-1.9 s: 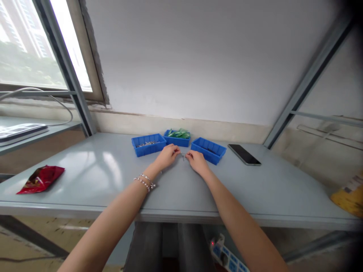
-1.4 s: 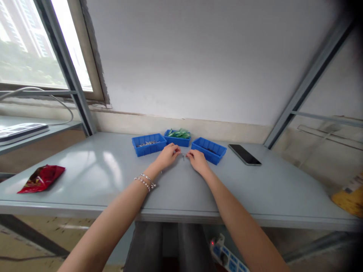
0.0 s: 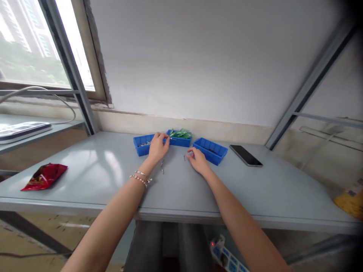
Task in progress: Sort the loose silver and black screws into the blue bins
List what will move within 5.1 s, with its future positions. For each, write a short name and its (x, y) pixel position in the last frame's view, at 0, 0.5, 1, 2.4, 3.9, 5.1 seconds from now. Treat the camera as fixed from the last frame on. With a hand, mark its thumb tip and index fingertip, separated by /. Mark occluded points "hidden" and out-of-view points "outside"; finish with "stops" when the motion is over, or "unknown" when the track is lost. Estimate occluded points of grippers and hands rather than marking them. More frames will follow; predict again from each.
left hand: (169, 139)/(169, 139) (153, 133)/(152, 133) (153, 140)/(152, 140) (157, 143)/(156, 141) (170, 161)/(172, 161) (180, 152)/(179, 155)
right hand: (188, 155)/(187, 152) (186, 156)/(185, 155) (186, 157)/(185, 156) (177, 161)/(176, 158) (182, 161)/(180, 158) (184, 156)/(184, 155)

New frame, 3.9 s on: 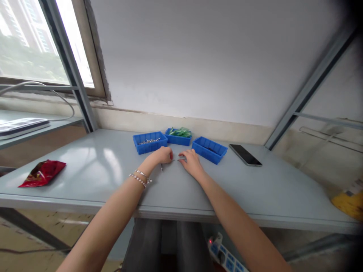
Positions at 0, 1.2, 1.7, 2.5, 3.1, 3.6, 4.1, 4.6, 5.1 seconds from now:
silver screw: (180, 159) (182, 152) (182, 149) (181, 150) hidden hidden hidden hidden hidden
silver screw: (162, 160) (162, 160) (162, 160) (162, 160) (162, 160) (173, 160) (173, 160) (181, 158) (181, 157)
left hand: (169, 160)/(172, 160) (180, 151)/(179, 153) (179, 146)/(179, 148) (180, 146)/(177, 151) (164, 137)/(164, 138) (154, 140)/(152, 140) (165, 143)/(166, 141) (179, 158)/(178, 159) (177, 156)/(177, 158)
right hand: (181, 159)/(179, 157) (184, 154)/(184, 154) (185, 153)/(184, 152) (185, 153)/(183, 153) (180, 158)/(180, 154) (178, 163)/(177, 161) (179, 161)/(178, 161) (183, 159)/(181, 159) (184, 156)/(183, 157)

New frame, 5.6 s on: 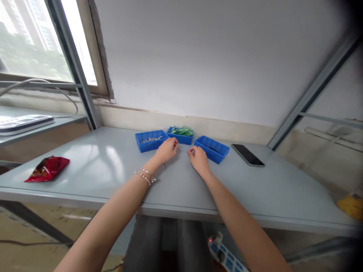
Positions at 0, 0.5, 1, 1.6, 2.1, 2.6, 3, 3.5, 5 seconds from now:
blue plastic bin (black screw bin): (212, 149) (212, 149) (212, 149) (212, 149) (212, 149) (212, 149) (212, 149) (211, 148) (199, 149)
silver screw: (164, 167) (168, 165) (171, 164) (173, 162) (182, 153) (182, 151) hidden hidden hidden
left hand: (177, 146)/(178, 146) (166, 134)/(166, 133) (169, 137)/(169, 135) (172, 140)/(172, 139) (180, 152)/(183, 152) (181, 150)/(183, 150) (173, 141)/(175, 140) (159, 139)/(157, 139) (160, 144)/(160, 139)
right hand: (187, 152)/(187, 153) (164, 174)/(160, 169) (172, 166)/(172, 166) (174, 163)/(173, 164) (185, 156)/(183, 156) (185, 154)/(183, 155) (195, 149)/(194, 146) (203, 150)/(203, 148) (189, 157)/(185, 154)

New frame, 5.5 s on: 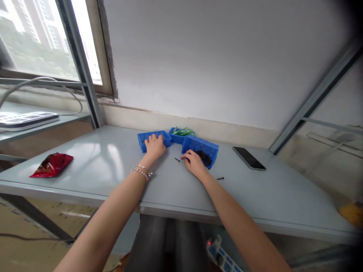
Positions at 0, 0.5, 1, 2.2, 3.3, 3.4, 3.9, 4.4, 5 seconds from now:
blue plastic bin (black screw bin): (200, 151) (200, 151) (200, 151) (192, 152) (189, 149) (189, 148) (189, 147) (191, 148) (188, 141)
bunch of black screws: (204, 158) (204, 158) (194, 154) (193, 158) (189, 157) (189, 158) (189, 165) stops
left hand: (162, 144)/(162, 139) (163, 144)/(162, 139) (162, 144)/(162, 139) (163, 145)/(162, 140) (177, 150)/(174, 146) (177, 150)/(174, 146) (176, 150)/(175, 146) (177, 152)/(177, 149) (176, 144)/(171, 143)
right hand: (186, 159)/(181, 159) (193, 154)/(187, 153) (198, 151)/(192, 150) (208, 145)/(209, 150) (206, 147)/(205, 150) (205, 146)/(205, 150) (204, 146)/(205, 151) (209, 144)/(209, 149) (200, 146)/(202, 139)

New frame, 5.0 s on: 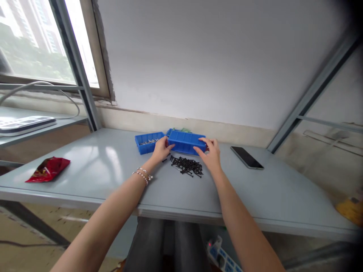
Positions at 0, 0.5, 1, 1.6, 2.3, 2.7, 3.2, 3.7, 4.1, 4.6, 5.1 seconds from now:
blue plastic bin (black screw bin): (186, 142) (214, 138) (218, 149) (216, 149) (214, 149) (213, 148) (217, 148) stops
blue plastic bin with green pieces: (184, 130) (184, 130) (184, 130) (184, 130) (184, 130) (184, 130) (184, 130) (184, 130) (184, 130) (177, 135) (175, 136)
bunch of silver screws: (150, 141) hidden hidden (141, 144) (146, 145) (146, 146) (145, 150) (155, 151) (157, 150) (155, 152) (151, 150)
left hand: (174, 145)/(169, 144) (163, 143)/(163, 139) (161, 144)/(160, 143) (154, 144)/(157, 143) (161, 149)/(160, 149) (164, 149)/(163, 149) (162, 141)/(159, 128) (157, 138)/(155, 133) (155, 135)/(155, 133) (169, 140)/(169, 152) (187, 157)/(185, 161)
right hand: (198, 147)/(199, 140) (224, 149)/(229, 144) (228, 152)/(234, 150) (225, 151)/(232, 149) (223, 152)/(232, 149) (211, 149)/(213, 144) (214, 153)/(212, 151) (199, 153)/(197, 148) (178, 145)/(181, 136) (184, 148)/(184, 138) (187, 149)/(184, 139)

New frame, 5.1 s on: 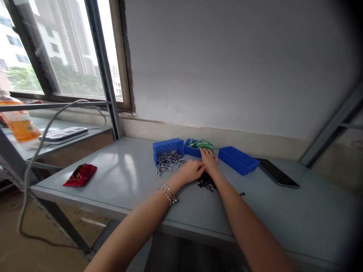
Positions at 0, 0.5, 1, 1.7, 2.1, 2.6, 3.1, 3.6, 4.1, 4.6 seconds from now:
blue plastic bin (silver screw bin): (168, 150) (168, 150) (169, 148) (168, 146) (168, 144) (167, 143) (164, 142) (160, 141) stops
left hand: (205, 168)/(202, 172) (204, 167)/(202, 172) (176, 144)/(176, 151) (168, 145)/(167, 144) (168, 145)/(167, 143) (166, 145)/(166, 142) (163, 143)/(162, 142) (158, 141)/(158, 140) stops
right hand: (203, 159)/(200, 148) (204, 158)/(200, 149) (203, 161)/(200, 150) (204, 161)/(200, 149) (204, 160)/(201, 150) (205, 157)/(203, 155) (204, 158)/(203, 157) (203, 163)/(203, 164) (200, 160)/(205, 165) (204, 152)/(201, 143)

